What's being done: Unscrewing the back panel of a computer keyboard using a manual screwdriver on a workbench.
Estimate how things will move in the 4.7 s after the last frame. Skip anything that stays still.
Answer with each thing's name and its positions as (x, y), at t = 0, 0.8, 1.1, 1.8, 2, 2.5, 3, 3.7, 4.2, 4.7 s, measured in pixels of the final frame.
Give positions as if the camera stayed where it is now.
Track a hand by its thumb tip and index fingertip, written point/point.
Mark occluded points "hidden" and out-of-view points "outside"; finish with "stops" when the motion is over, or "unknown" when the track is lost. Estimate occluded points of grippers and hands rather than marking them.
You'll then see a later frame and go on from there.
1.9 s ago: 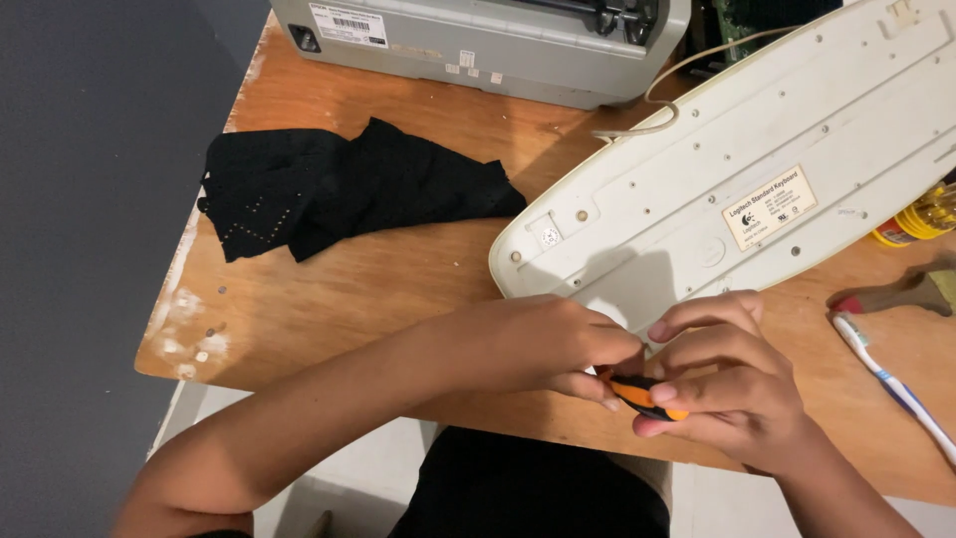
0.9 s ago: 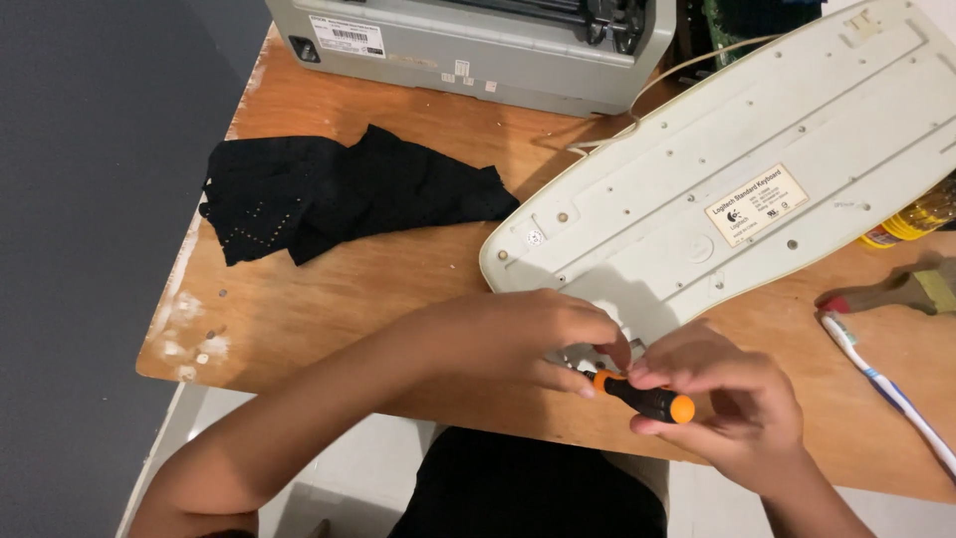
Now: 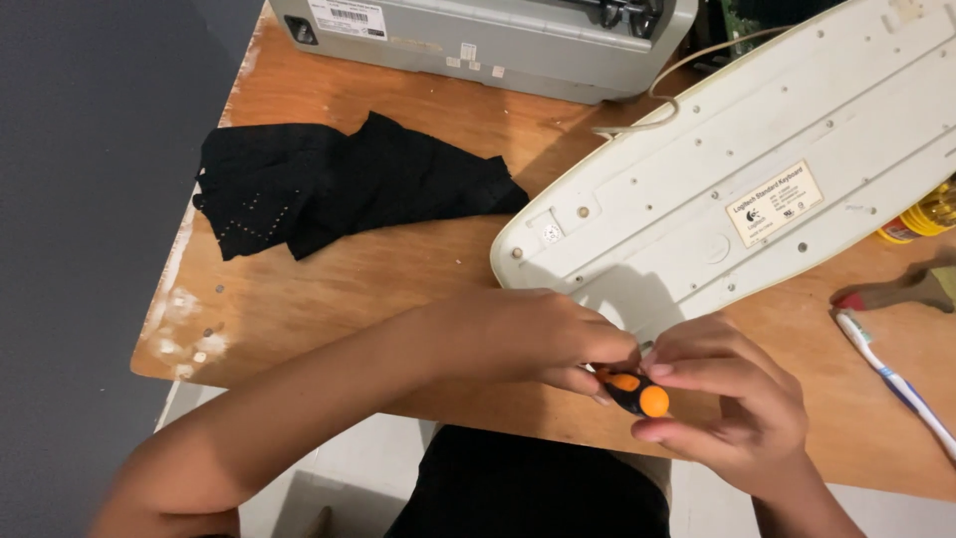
orange and black screwdriver: (629, 390) (636, 393) (635, 386) (619, 388) (633, 390) (643, 405) (638, 402) (639, 395) (634, 396) (646, 373)
left hand: (600, 401)/(591, 376) (610, 392)/(607, 367) (623, 407)/(609, 362) (603, 397)/(604, 394) (609, 395)/(598, 385) (598, 396)/(598, 385) (605, 411)/(617, 383) (620, 410)/(612, 376) (620, 411)/(633, 367) (612, 383)/(621, 381)
right hand: (634, 430)/(661, 371) (633, 429)/(663, 393) (653, 423)/(663, 395) (656, 420)/(633, 430) (663, 428)/(639, 410) (643, 439)/(677, 407) (663, 436)/(666, 409) (696, 404)/(681, 421) (674, 449)/(633, 421) (632, 399)/(657, 343)

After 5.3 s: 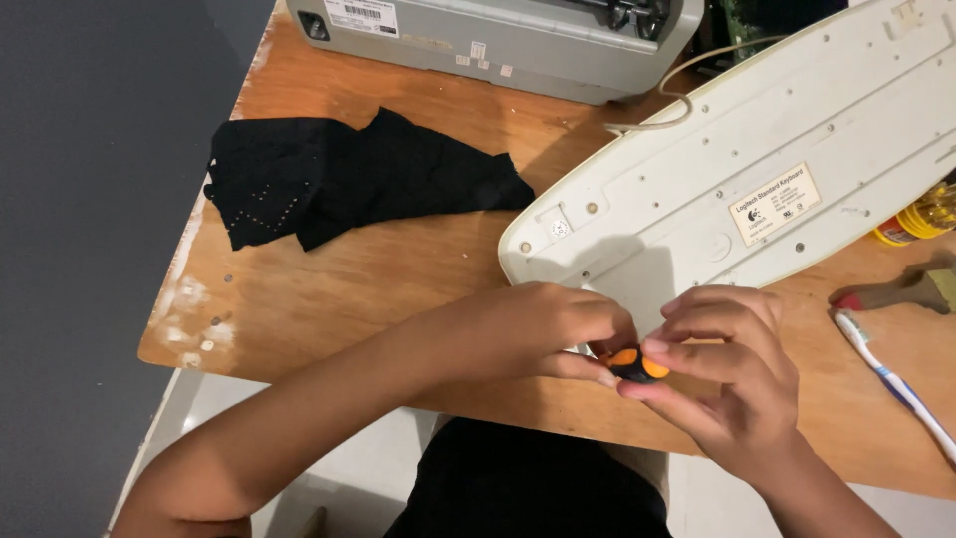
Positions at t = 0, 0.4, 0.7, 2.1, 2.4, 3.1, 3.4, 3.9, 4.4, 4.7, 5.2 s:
orange and black screwdriver: (630, 365) (641, 379) (646, 378) (642, 384) (632, 383) (638, 383) (654, 386) (638, 362) (666, 348) (636, 360) (614, 363)
left hand: (611, 383)/(609, 361) (621, 400)/(608, 366) (626, 400)/(606, 361) (605, 384)/(609, 376) (609, 386)/(591, 368) (629, 394)/(610, 377) (634, 388)/(605, 377) (621, 384)/(600, 358) (573, 345)/(584, 337) stops
right hand: (624, 388)/(660, 349) (650, 406)/(681, 374) (660, 403)/(677, 371) (688, 397)/(662, 391) (686, 397)/(647, 400) (687, 391)/(642, 402) (695, 399)/(636, 375) (616, 380)/(670, 350) (643, 367)/(730, 331) (612, 380)/(683, 358) (605, 385)/(655, 359)

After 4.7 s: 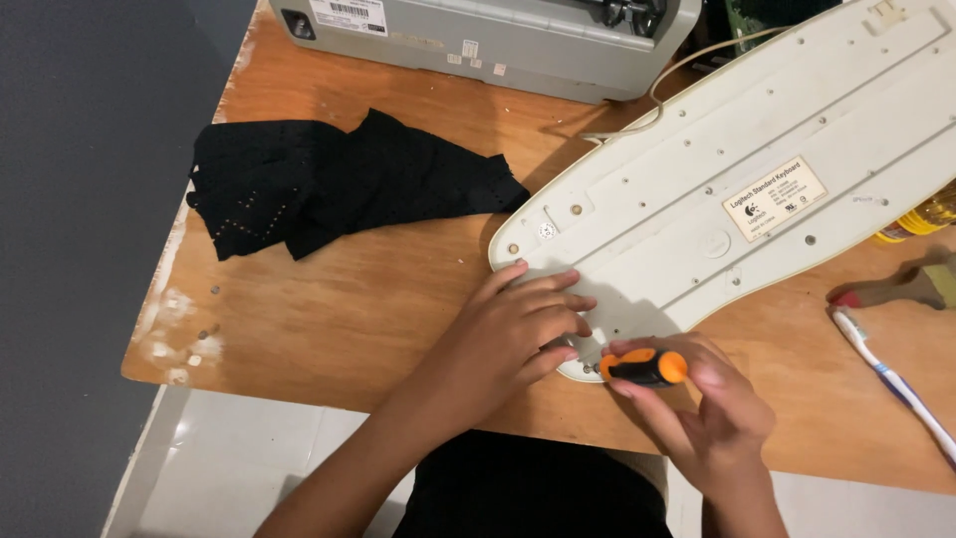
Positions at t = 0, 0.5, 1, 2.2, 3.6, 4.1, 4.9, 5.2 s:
orange and black screwdriver: (639, 366) (618, 370) (618, 368) (647, 398) (636, 395) (637, 399) (647, 420) (637, 391)
left hand: (573, 351)/(581, 340) (574, 354)/(580, 340) (572, 357)/(586, 338) (621, 397)/(627, 397) (627, 418)/(619, 378) (643, 416)/(624, 377) (613, 406)/(619, 404) (612, 404)/(609, 384)
right hand: (615, 385)/(689, 365) (609, 393)/(660, 367) (632, 388)/(634, 360) (663, 422)/(675, 405) (686, 437)/(659, 424) (716, 403)/(660, 429) (709, 450)/(646, 454) (639, 430)/(684, 383)

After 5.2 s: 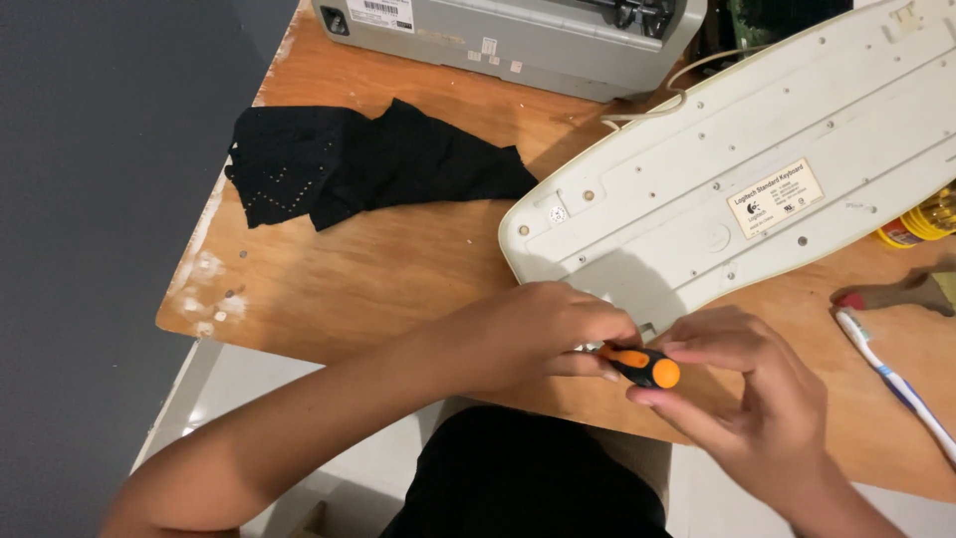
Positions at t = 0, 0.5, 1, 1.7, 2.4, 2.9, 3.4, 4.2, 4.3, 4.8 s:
orange and black screwdriver: (633, 363) (634, 362) (637, 378) (662, 330) (613, 271) (604, 257) (602, 254) (584, 260) (577, 257) (570, 261)
white Logitech keyboard: (750, 172) (750, 172) (750, 172) (741, 140) stops
left hand: (609, 376)/(607, 357) (597, 373)/(614, 362) (611, 387)/(603, 368) (576, 267)/(610, 234) (545, 277)/(587, 191) stops
right hand: (633, 400)/(677, 352) (631, 389)/(675, 348) (666, 394)/(656, 372) (682, 363)/(701, 338) (621, 301)/(651, 251) (610, 285)/(635, 228) (607, 281)/(632, 226) (562, 283)/(626, 230) (553, 282)/(608, 236) (572, 301)/(575, 243)

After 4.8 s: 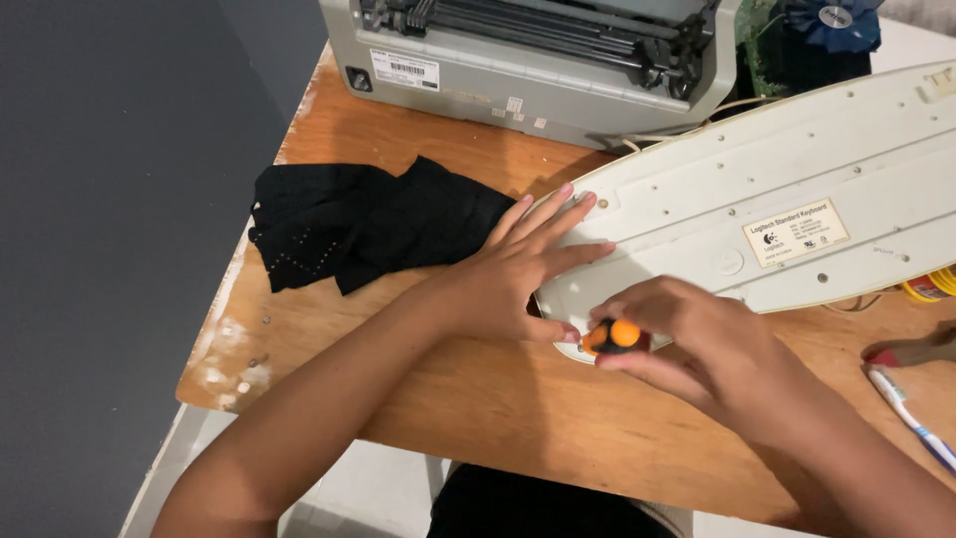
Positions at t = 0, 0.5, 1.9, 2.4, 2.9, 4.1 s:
orange and black screwdriver: (611, 336) (611, 321) (624, 337) (632, 335) (633, 345) (607, 353)
left hand: (573, 341)/(617, 250) (574, 340)/(614, 249) (577, 347)/(617, 252) (575, 337)/(622, 284) (583, 327)/(597, 227) (580, 331)/(599, 226)
right hand: (613, 377)/(617, 320) (599, 377)/(607, 341) (588, 362)/(614, 329) (601, 364)/(646, 312) (605, 366)/(631, 314) (612, 375)/(589, 332)

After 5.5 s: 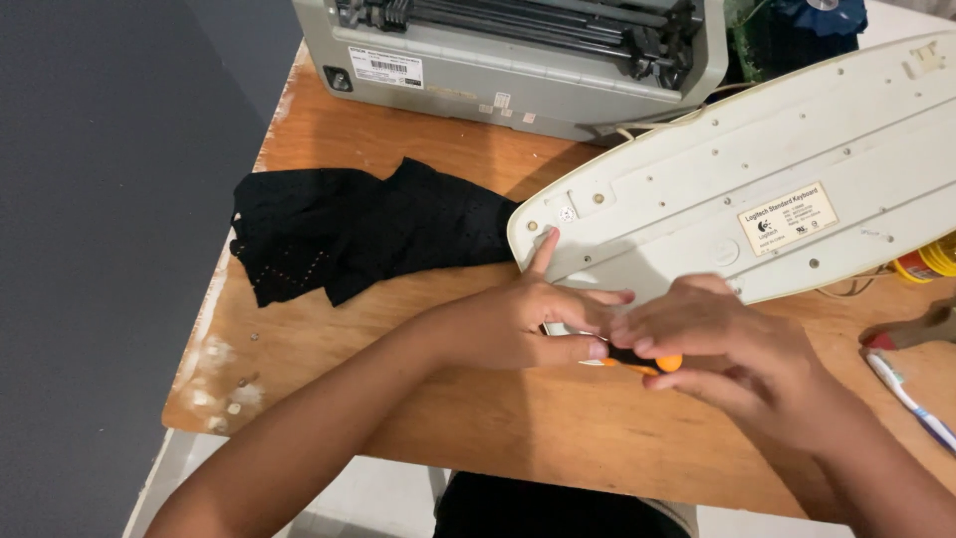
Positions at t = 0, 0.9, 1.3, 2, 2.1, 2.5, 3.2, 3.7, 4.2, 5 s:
left hand: (603, 355)/(636, 356) (605, 352)/(635, 343) (611, 370)/(615, 353) (622, 381)/(596, 342) (614, 380)/(600, 339) (610, 326)/(613, 322) (608, 362)/(620, 348) (608, 361)/(631, 331) (601, 322)/(628, 319) (604, 361)/(617, 342)
right hand: (651, 390)/(643, 352) (627, 377)/(669, 333) (638, 390)/(652, 340) (629, 380)/(647, 324) (635, 392)/(683, 337) (639, 390)/(664, 353) (670, 357)/(631, 352) (625, 380)/(650, 322) (663, 384)/(626, 355) (637, 399)/(609, 317)

